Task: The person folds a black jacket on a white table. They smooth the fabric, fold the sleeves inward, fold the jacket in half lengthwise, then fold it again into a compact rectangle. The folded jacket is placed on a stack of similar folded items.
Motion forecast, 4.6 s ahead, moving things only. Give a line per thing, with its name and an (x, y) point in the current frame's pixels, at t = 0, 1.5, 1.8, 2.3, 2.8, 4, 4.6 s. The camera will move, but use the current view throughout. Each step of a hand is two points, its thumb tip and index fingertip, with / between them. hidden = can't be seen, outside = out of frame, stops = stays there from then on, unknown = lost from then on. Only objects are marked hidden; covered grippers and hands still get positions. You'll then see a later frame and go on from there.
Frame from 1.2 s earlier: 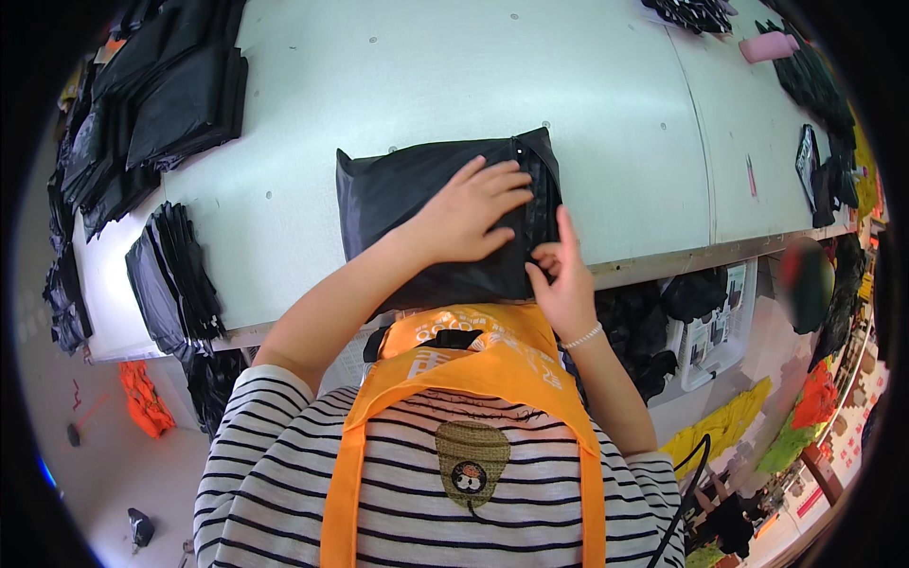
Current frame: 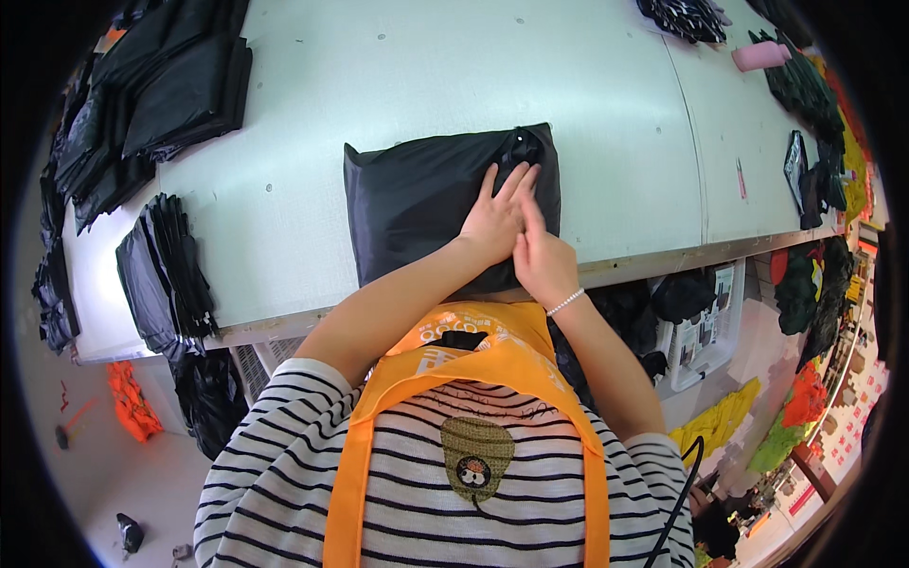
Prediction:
black plastic clothing package with printed front: (450, 213) (428, 226) (432, 224) (434, 227) (433, 224) (437, 228) (477, 215)
left hand: (521, 228)/(529, 186) (479, 157)/(476, 132) (484, 157)/(473, 138) (484, 130)/(475, 140) (482, 131)/(471, 137) (556, 264)/(546, 225) (439, 260)/(371, 245)
right hand: (522, 241)/(531, 190) (495, 185)/(476, 138) (501, 145)/(518, 98) (491, 135)/(523, 88) (511, 183)/(520, 129) (615, 248)/(597, 234) (549, 215)/(585, 179)

